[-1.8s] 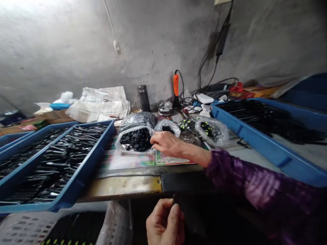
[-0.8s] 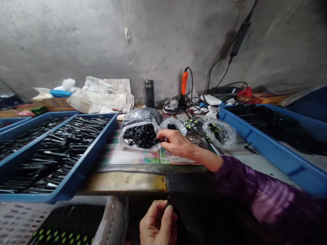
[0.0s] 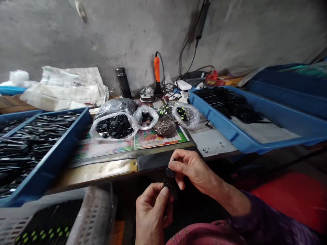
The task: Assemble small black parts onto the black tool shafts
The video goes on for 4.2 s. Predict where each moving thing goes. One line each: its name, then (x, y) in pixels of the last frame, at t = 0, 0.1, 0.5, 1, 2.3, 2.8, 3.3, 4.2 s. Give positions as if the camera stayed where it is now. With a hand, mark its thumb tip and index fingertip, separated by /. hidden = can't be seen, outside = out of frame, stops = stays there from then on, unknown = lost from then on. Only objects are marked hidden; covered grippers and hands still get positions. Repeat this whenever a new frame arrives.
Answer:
black tool shaft: (168, 185) (169, 186) (172, 187) (173, 190) (166, 175) hidden hidden (161, 171)
black disc part with stem: (170, 171) (172, 172) (173, 175) (175, 179) (169, 167) hidden hidden (162, 163)
left hand: (169, 186)/(168, 193) (170, 186)/(170, 193) (174, 186)/(173, 194) (177, 190)/(177, 196) (174, 176)/(169, 184) unknown
right hand: (167, 166)/(172, 167) (169, 166)/(174, 167) (171, 171)/(173, 169) (171, 182)/(174, 181) (175, 148)/(174, 152) (170, 135)/(168, 130) (169, 135)/(168, 132) (167, 168)/(169, 173)

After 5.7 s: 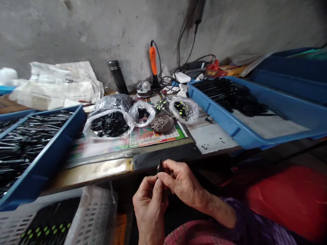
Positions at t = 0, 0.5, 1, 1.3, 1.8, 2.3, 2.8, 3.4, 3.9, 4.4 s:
black tool shaft: (158, 176) (157, 174) (167, 188) (164, 184) (159, 179) (160, 179) (169, 189) (160, 180) (160, 180) (169, 190)
black disc part with stem: (159, 165) (158, 164) (165, 175) (162, 170) (161, 167) (162, 168) (166, 177) (163, 168) (163, 168) (166, 178)
left hand: (164, 178)/(164, 185) (162, 176)/(163, 183) (167, 181)/(167, 188) (165, 178)/(164, 185) (165, 179)/(164, 185) (165, 179)/(165, 187) (169, 183)/(168, 192) (166, 180)/(165, 187) (166, 181)/(165, 188) (168, 183)/(168, 191)
right hand: (158, 173)/(165, 179) (157, 170)/(163, 175) (161, 164)/(164, 173) (160, 166)/(162, 172) (159, 175)/(159, 174) (160, 176)/(161, 175) (161, 168)/(165, 178) (159, 175)/(160, 175) (160, 177)/(160, 176) (161, 169)/(166, 179)

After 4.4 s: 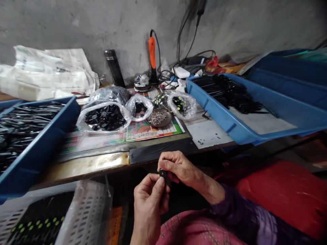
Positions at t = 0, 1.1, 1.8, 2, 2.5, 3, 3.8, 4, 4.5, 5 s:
black tool shaft: (165, 183) (157, 174) (161, 179) (157, 174) (157, 175) (163, 181) (157, 176) (157, 176) (164, 183) (157, 175)
black disc part with stem: (162, 171) (160, 163) (160, 168) (160, 163) (160, 164) (161, 172) (160, 164) (160, 164) (162, 173) (159, 164)
right hand: (158, 163)/(162, 172) (159, 171)/(159, 171) (156, 164)/(159, 171) (157, 171)/(157, 171) (158, 171)/(159, 171) (159, 162)/(161, 171) (158, 171)/(157, 170) (157, 172)/(156, 171) (156, 165)/(162, 173) (156, 172)/(157, 171)

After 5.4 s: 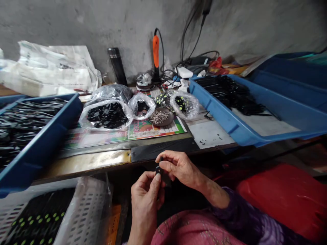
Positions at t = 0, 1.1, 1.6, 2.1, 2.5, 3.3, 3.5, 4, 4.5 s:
black tool shaft: (160, 176) hidden hidden hidden (164, 167) (164, 173) stops
black disc part with stem: (160, 163) hidden hidden hidden (165, 154) (166, 160) (165, 161) stops
black knob with green cap: hidden hidden hidden (183, 126) (170, 163) (169, 168) (168, 169) stops
right hand: (158, 164)/(157, 165) (187, 107)/(184, 111) (183, 106)/(181, 109) (184, 127)/(184, 128) (170, 165)/(171, 166) (166, 174)/(172, 167) (166, 176)/(172, 163) (164, 178)/(168, 160) (164, 175)/(167, 158)

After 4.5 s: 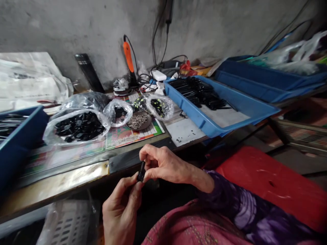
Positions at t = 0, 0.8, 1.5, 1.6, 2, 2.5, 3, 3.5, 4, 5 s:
black tool shaft: (140, 179) (141, 178) (134, 179) (134, 179) (134, 180) (132, 180) (132, 182) (130, 181) (129, 182) (127, 182)
black disc part with stem: (142, 167) (143, 166) (134, 166) (135, 166) (134, 166) (133, 167) (132, 169) (130, 168) stops
black knob with green cap: (144, 174) (144, 173) (137, 176) (137, 175) (136, 175) (135, 176) (134, 178) (132, 177) (131, 178) (129, 177)
left hand: (143, 184)/(141, 178) (143, 182)/(140, 178) (136, 180)/(135, 180) (136, 180)/(135, 181) (134, 182)/(134, 181) (134, 183)/(133, 183) (134, 186)/(133, 183) (132, 185)/(132, 183) (131, 186)/(130, 184) (130, 186)/(129, 183)
right hand: (142, 180)/(143, 163) (142, 178)/(145, 161) (139, 177)/(138, 177) (137, 177)/(139, 176) (134, 181)/(139, 176) (133, 183)/(136, 172) (135, 185)/(134, 176) (131, 184)/(135, 177) (129, 186)/(134, 174) (129, 185)/(131, 176)

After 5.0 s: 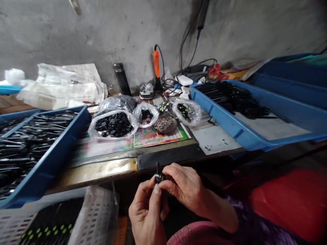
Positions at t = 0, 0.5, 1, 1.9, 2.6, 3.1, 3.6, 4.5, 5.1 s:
right hand: (163, 185)/(163, 177) (162, 185)/(163, 178) (158, 185)/(157, 160) (158, 175)/(156, 155) (159, 172)/(158, 152) (157, 181)/(163, 176) (157, 181)/(161, 182) (157, 186)/(161, 185) (157, 183)/(162, 185)

